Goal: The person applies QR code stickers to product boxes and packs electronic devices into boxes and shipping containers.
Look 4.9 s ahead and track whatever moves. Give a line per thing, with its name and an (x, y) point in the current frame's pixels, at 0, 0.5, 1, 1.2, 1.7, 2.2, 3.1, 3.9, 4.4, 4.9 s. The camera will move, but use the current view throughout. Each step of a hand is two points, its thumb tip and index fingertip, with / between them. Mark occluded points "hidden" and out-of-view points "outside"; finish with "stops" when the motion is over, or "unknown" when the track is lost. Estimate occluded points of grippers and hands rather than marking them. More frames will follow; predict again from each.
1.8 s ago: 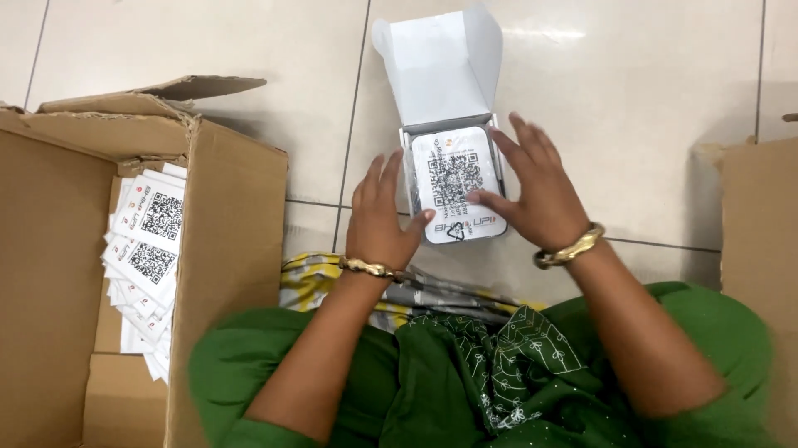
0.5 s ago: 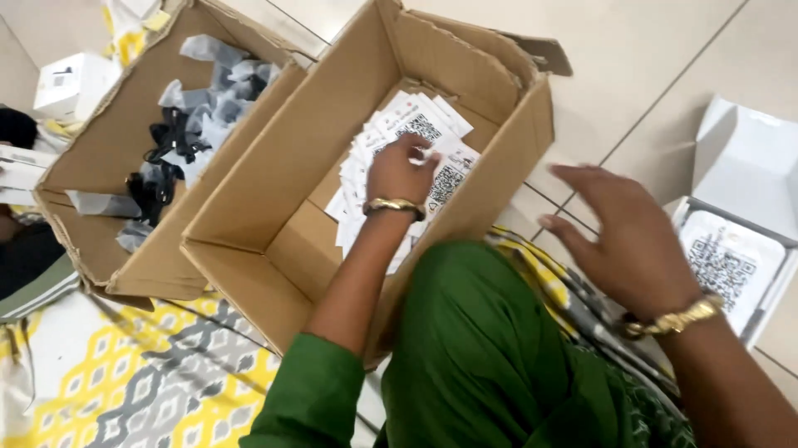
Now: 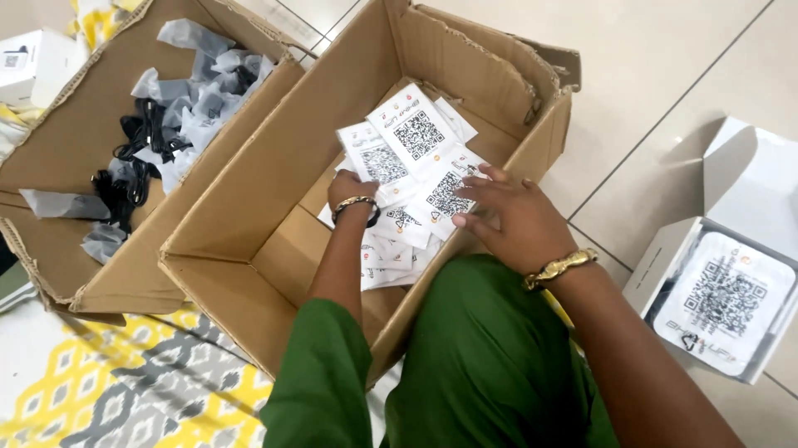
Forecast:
white product box: (713, 289) (713, 289) (713, 289) (713, 289) (768, 298) (787, 322) (670, 302) (686, 303) (678, 310) outside
QR code sticker card: (379, 162) (550, 212) (679, 286) (670, 291) (726, 306) (728, 320) hidden hidden hidden hidden
left hand: (378, 184)/(356, 182) (506, 151)/(544, 161) (648, 339)/(671, 296) (644, 332)/(661, 298) (699, 350)/(675, 323) (689, 308)/(740, 240) (594, 320)/(564, 302) (597, 339)/(579, 251) (591, 315)/(643, 295) (773, 243)/outside
right hand: (459, 225)/(457, 197) (665, 273)/(717, 212) (693, 320)/(715, 320) (721, 298)/(752, 296) outside (773, 348)/outside (659, 367)/(664, 342) (647, 371)/(721, 337) (649, 354)/(671, 315) outside

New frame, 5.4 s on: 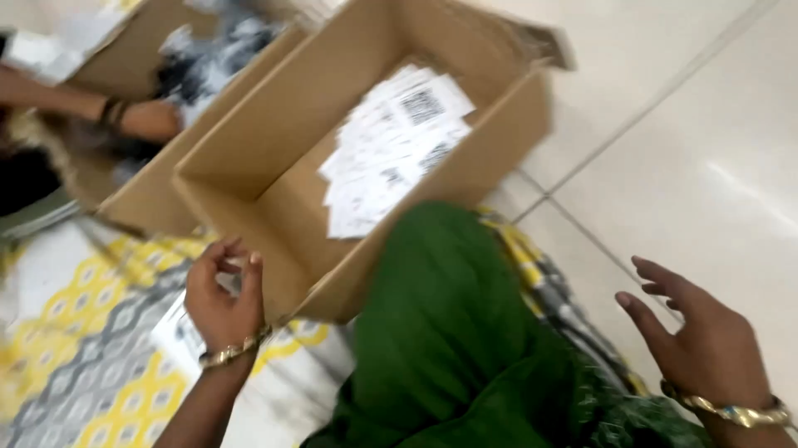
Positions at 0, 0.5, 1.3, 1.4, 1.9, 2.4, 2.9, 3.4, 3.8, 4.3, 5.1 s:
white product box: (185, 333) (281, 334) (580, 361) (753, 332) (754, 299) (739, 311) (702, 293) (683, 301) (736, 333) stops
plastic-wrapped QR device: hidden hidden hidden hidden hidden hidden hidden outside outside outside (670, 390)
left hand: (256, 257)/(235, 241) (304, 347)/(279, 338) (519, 268)/(535, 188) (690, 307)/(730, 254) (620, 411)/(640, 401) (629, 366)/(654, 329) (620, 362)/(630, 339) (597, 364)/(606, 343) outside outside (656, 321)/(613, 294)
right hand: (614, 307)/(635, 270) (325, 383)/(332, 315) (647, 356)/(661, 278) (714, 336)/(706, 304) (725, 363)/(719, 367) (752, 374)/(764, 364) (671, 303)/(689, 266) (655, 327)/(657, 293) outside outside (703, 380)/(729, 356)

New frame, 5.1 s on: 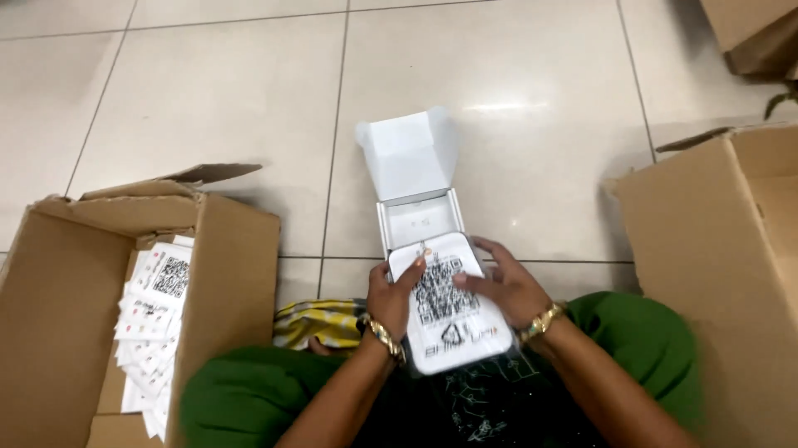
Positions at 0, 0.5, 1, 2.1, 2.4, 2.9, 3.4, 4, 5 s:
white product box: (421, 230) (421, 230) (422, 218) (410, 220) (410, 220) (410, 220) (410, 220) (410, 220) (437, 225)
plastic-wrapped QR device: (446, 301) (425, 217) (429, 224) (429, 222) (429, 222) (429, 222) hidden hidden hidden
QR code sticker card: hidden hidden hidden hidden (174, 326) (102, 364) (389, 216) (428, 222) (437, 245)
left hand: (419, 261)/(398, 262) (419, 256)/(390, 193) (427, 279)/(405, 212) (214, 287)/(155, 282) (197, 326)/(166, 319) (115, 390)/(112, 396) (386, 265)/(358, 220) (427, 252)/(414, 224) (416, 250)/(397, 180)
right hand: (455, 278)/(471, 245) (447, 217)/(470, 180) (454, 278)/(464, 209) (231, 338)/(221, 315) (230, 343)/(215, 318) (212, 346)/(195, 317) (421, 218)/(434, 186) (463, 199)/(477, 190) (481, 200)/(471, 172)

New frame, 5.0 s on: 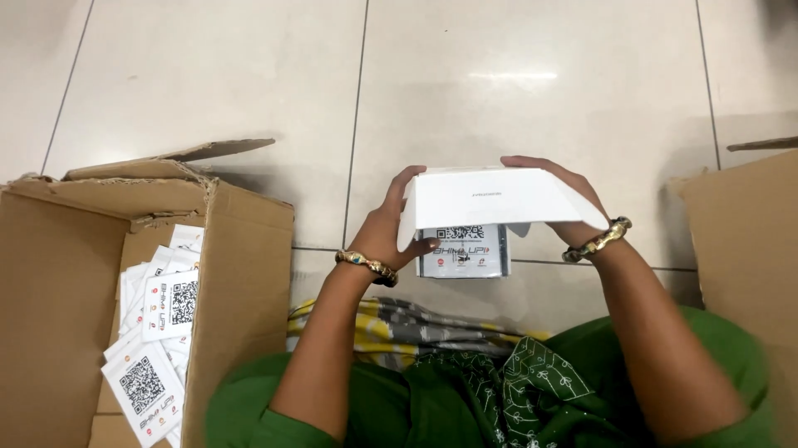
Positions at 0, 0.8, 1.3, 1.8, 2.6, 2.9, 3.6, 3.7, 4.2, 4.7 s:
white product box: hidden hidden hidden hidden hidden outside outside outside outside (481, 243)
left hand: (435, 248)/(418, 165) (441, 286)/(420, 284) (439, 291)/(407, 259) (441, 245)/(456, 214) (486, 256)/(484, 212) outside outside outside outside (464, 284)/(411, 217)
right hand: (515, 193)/(506, 159) (494, 282)/(507, 261) (489, 289)/(513, 234) (489, 249)/(465, 212) (564, 212)/(566, 177) (431, 292)/(417, 249) outside outside outside/(284, 331) (512, 255)/(535, 263)

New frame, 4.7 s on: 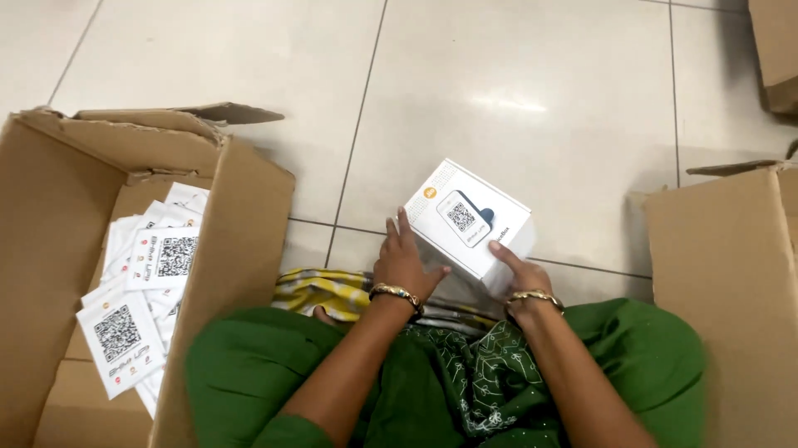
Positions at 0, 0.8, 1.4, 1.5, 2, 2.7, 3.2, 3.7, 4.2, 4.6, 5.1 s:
white product box: (469, 224) (455, 218) (442, 214) (443, 216) (453, 218) (456, 221) (486, 240) stops
open brown cardboard carton: (729, 274) (729, 274) (729, 274) (729, 274) (729, 274) (729, 274) (729, 274) outside outside outside (707, 110)
left hand: (447, 266)/(406, 199) (480, 292)/(476, 260) (466, 290)/(457, 260) (466, 290)/(459, 255) (459, 293)/(463, 269) (457, 304)/(453, 268) unknown
right hand: (493, 248)/(512, 261) (493, 255)/(508, 234) (457, 226)/(444, 188) (461, 240)/(444, 198) (466, 247)/(446, 202) (464, 239)/(458, 219) (728, 329)/(734, 304) outside outside outside outside

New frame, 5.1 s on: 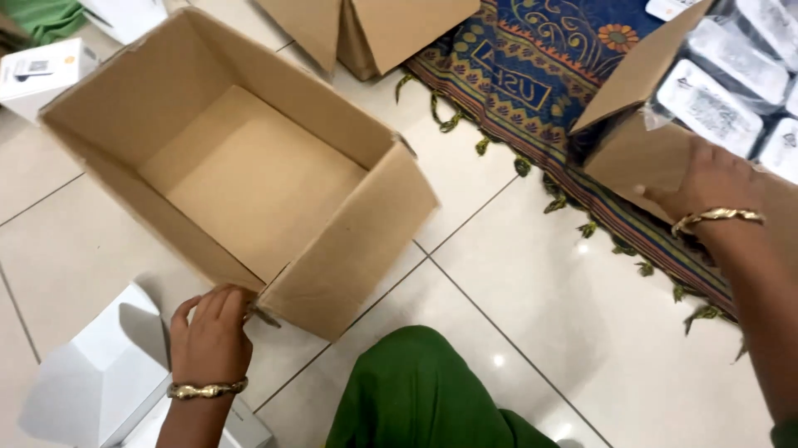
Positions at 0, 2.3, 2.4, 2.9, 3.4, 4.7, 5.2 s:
open brown cardboard carton: (243, 180) outside stops
cardboard carton of wrapped devices: (711, 131) (505, 259) (514, 265) (543, 252) stops
plastic-wrapped QR device: (783, 149) (478, 285) (472, 285) (471, 266) (478, 257) outside outside
right hand: (642, 184)/(688, 138) (399, 265)/(413, 256) (395, 261)/(409, 248) (509, 276)/(542, 253) (510, 256)/(555, 227) (153, 436)/(152, 365) (178, 417)/(173, 382)

